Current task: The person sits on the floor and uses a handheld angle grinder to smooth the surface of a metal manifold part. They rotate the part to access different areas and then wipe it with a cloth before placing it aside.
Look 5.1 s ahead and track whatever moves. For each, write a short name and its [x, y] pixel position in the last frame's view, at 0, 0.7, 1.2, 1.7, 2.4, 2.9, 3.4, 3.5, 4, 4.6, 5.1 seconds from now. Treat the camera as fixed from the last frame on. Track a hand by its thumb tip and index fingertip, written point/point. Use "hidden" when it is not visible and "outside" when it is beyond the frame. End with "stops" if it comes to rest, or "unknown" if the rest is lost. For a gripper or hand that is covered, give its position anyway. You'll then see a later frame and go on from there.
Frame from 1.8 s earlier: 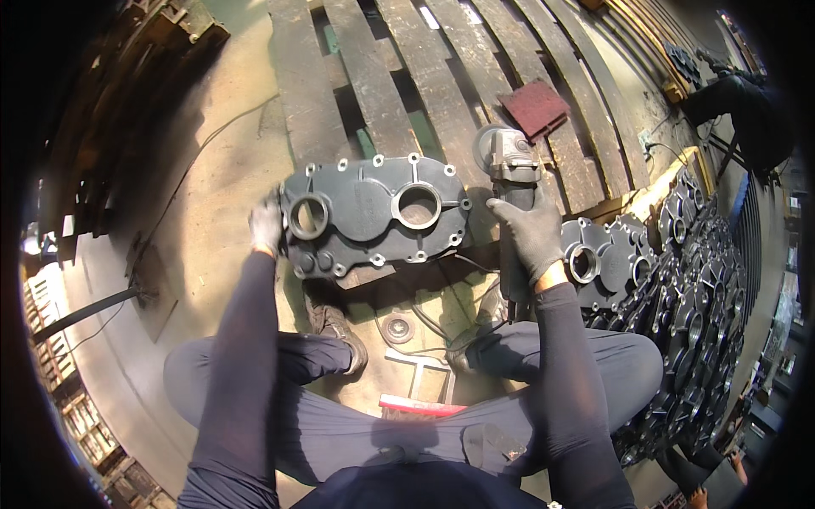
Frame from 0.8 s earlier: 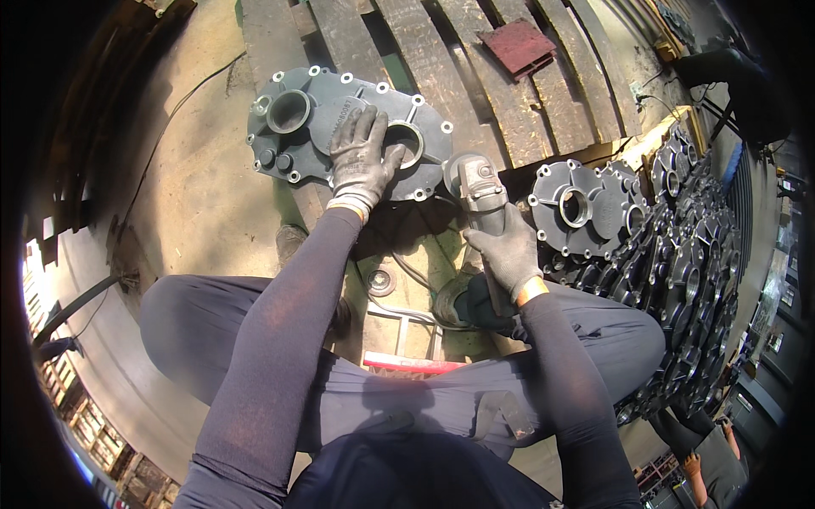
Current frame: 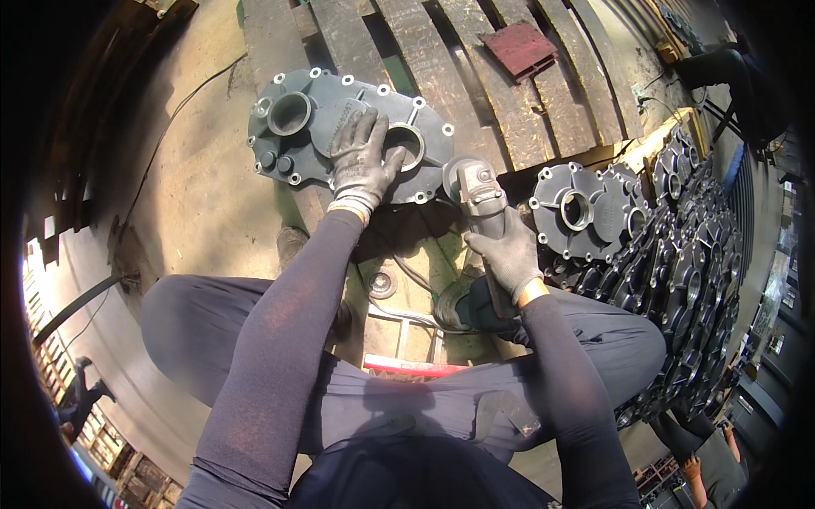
grey cast metal housing cover: [349, 136] [349, 135] [349, 137] [348, 137] [349, 137] [333, 159] [331, 160] [330, 160] [332, 160] stops
corded angle grinder: [490, 225] [493, 184] [501, 175] [506, 175] [517, 178] [490, 187] [464, 184] [462, 183] [465, 181] [497, 169] [490, 175]
left hand: [398, 154]/[384, 119] [398, 154]/[387, 122] [397, 155]/[388, 122] [395, 155]/[387, 122] [383, 146]/[389, 123] [356, 178]/[372, 156] [359, 167]/[352, 141] [358, 166]/[352, 141] [359, 164]/[352, 141] [304, 129]/[273, 123] [319, 107]/[275, 95]
right hand: [469, 236]/[490, 218] [472, 193]/[496, 175] [479, 182]/[503, 170] [484, 181]/[506, 166] [493, 182]/[515, 165] [468, 194]/[487, 173] [444, 196]/[462, 172] [442, 196]/[460, 171] [444, 193]/[459, 169] [474, 175]/[494, 159] [468, 184]/[488, 167]

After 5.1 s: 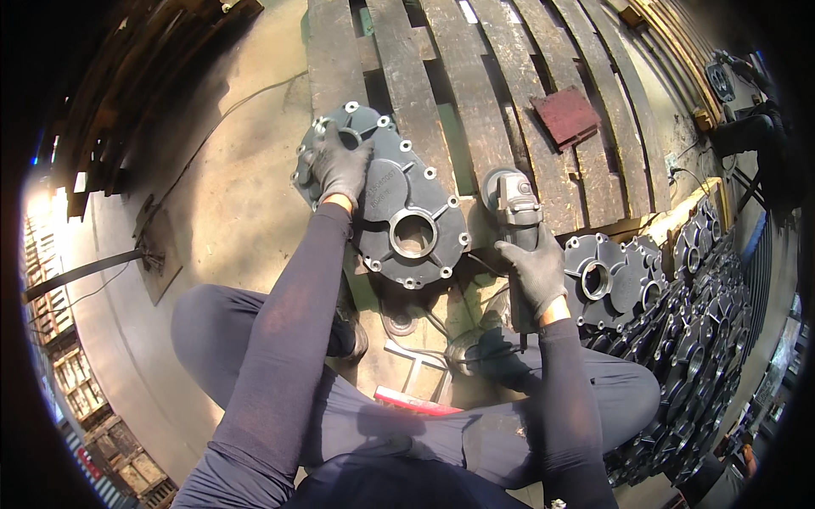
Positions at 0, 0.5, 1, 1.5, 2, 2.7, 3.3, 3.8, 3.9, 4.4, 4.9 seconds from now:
grey cast metal housing cover: [381, 195] [429, 177] stops
corded angle grinder: [522, 239] [519, 255] [504, 267] [509, 268] [523, 266] [515, 232] [515, 232] [515, 232] [515, 233] [514, 233] [535, 230]
left hand: [372, 144]/[332, 123] [449, 150]/[431, 110] [413, 187]/[387, 161] stops
right hand: [501, 246]/[522, 231] [501, 260]/[521, 242] [482, 276]/[503, 255] [486, 276]/[507, 258] [502, 273]/[523, 258] [494, 237]/[516, 221] [494, 238]/[516, 217] [494, 238]/[519, 220] [496, 238]/[517, 224] [493, 240]/[516, 222] [513, 233]/[537, 222]

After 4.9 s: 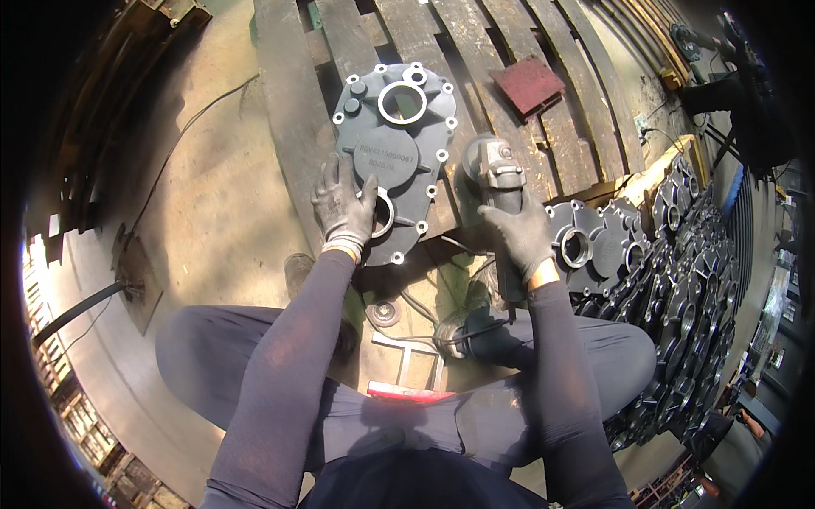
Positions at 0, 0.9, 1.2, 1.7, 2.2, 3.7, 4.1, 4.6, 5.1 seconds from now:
grey cast metal housing cover: [387, 164] [384, 163] [382, 162] [365, 181] [367, 181] [353, 188] stops
corded angle grinder: [507, 205] [501, 213] [499, 209] [486, 212] [483, 213] [487, 208] [484, 218] [484, 220] [509, 216]
left hand: [374, 179]/[345, 156] [410, 182]/[377, 128] [420, 173]/[376, 117] [393, 203]/[361, 142] [395, 203]/[362, 142] [364, 225]/[359, 157] [366, 226]/[361, 158] [365, 226]/[359, 156] [386, 175]/[351, 133]
right hand: [484, 210]/[508, 196] [479, 221]/[500, 209] [478, 215]/[498, 202] [465, 220]/[484, 199] [461, 220]/[482, 202] [467, 214]/[487, 197] [462, 227]/[484, 208] [462, 228]/[483, 212] [488, 222]/[508, 203]

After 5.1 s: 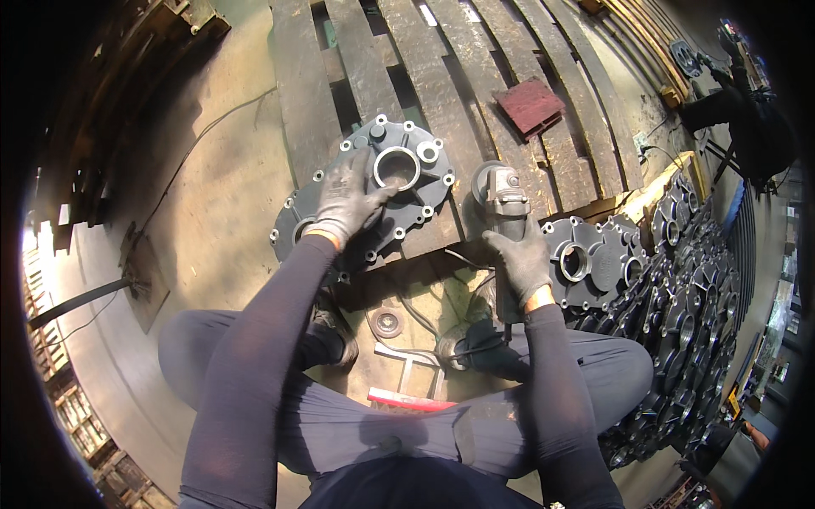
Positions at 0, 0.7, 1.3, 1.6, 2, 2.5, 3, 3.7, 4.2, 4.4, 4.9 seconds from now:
grey cast metal housing cover: [363, 200] [363, 203] [360, 215] [359, 215] [360, 215] [359, 216] [360, 214] [361, 211] [350, 206] [353, 204] [345, 220]
corded angle grinder: [511, 230] [510, 226] [493, 220] [491, 221] [502, 218] [501, 219] [502, 218] [659, 224] [641, 234] [628, 219] [641, 226]
left hand: [395, 190]/[363, 148] [423, 195]/[397, 149] [419, 217]/[401, 169] [419, 217]/[401, 169] [419, 217]/[401, 169] [419, 217]/[401, 169] [418, 216]/[401, 169] [431, 178]/[423, 151] [436, 197]/[438, 173] [422, 204]/[436, 188] outside
right hand: [490, 236]/[510, 218] [489, 229]/[507, 213] [473, 227]/[492, 207] [472, 227]/[491, 209] [481, 222]/[500, 206] [480, 224]/[500, 209] [483, 223]/[500, 206] [679, 204]/[663, 189] [648, 210]/[637, 201] [628, 199]/[622, 181] [656, 205]/[645, 186]

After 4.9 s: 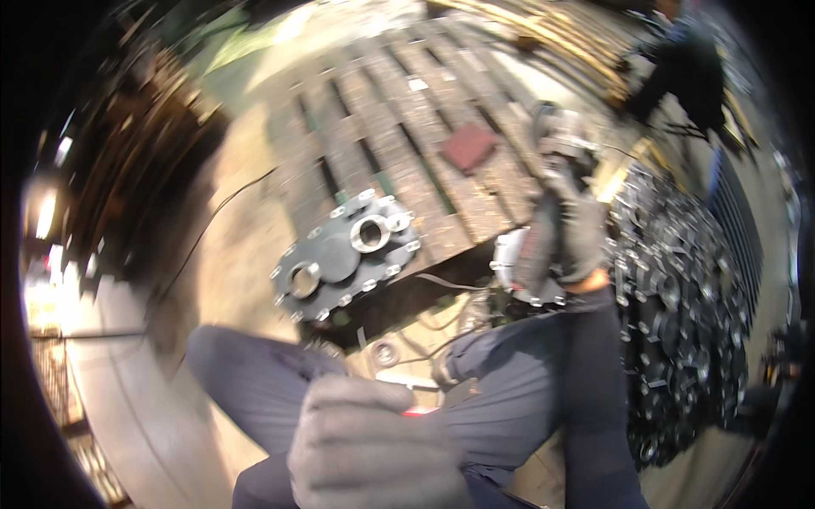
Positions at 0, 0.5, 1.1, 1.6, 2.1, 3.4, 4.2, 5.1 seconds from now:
corded angle grinder: [553, 197] [541, 243] [483, 270] [426, 246] [417, 244] [428, 240] [419, 299] [455, 263]
left hand: [465, 480]/[445, 489] [351, 442]/[330, 434] [220, 345]/[210, 335] [163, 300]/[168, 280] [242, 288]/[239, 268] [255, 281]/[252, 265] [254, 279]/[253, 261] [266, 275]/[268, 260]
right hand: [551, 173]/[548, 168] [542, 228]/[535, 223] [466, 266]/[475, 252] [402, 245]/[414, 239] [392, 246]/[407, 238] [404, 244]/[418, 231] [405, 293]/[411, 288] [456, 281]/[453, 241]

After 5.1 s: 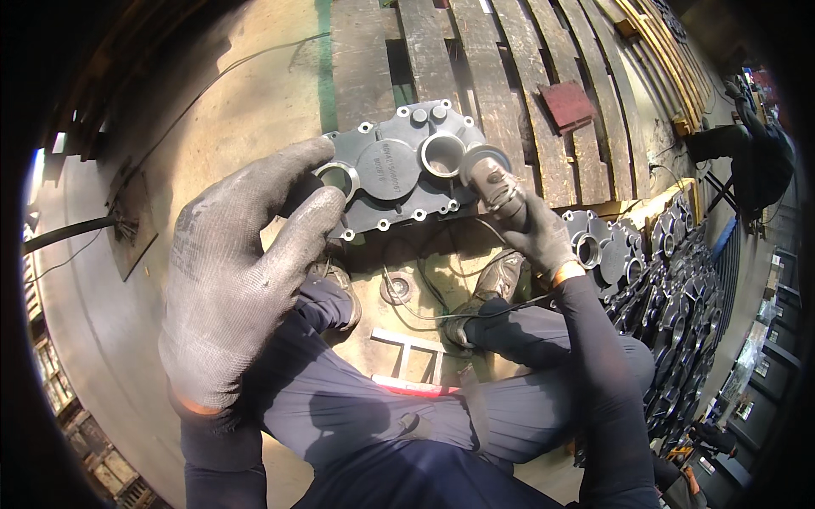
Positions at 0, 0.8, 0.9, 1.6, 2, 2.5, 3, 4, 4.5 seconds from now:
corded angle grinder: [512, 214] [454, 219] [437, 215] [387, 201] [377, 213] [432, 197] [399, 200] [430, 266] [395, 267]
left hand: [332, 194]/[323, 156] [203, 153]/[219, 129] [189, 158]/[208, 133] [145, 206]/[158, 174] [135, 219]/[148, 185] [145, 204]/[161, 174] [149, 203]/[164, 168] [154, 208]/[172, 176] [154, 203]/[172, 168]
right hand: [505, 233]/[519, 189] [436, 239]/[449, 196] [415, 234]/[431, 193] [348, 210]/[363, 178] [374, 244]/[381, 199] [404, 206]/[417, 181] [365, 198]/[380, 187] [412, 276]/[418, 252] [377, 269]/[385, 251]

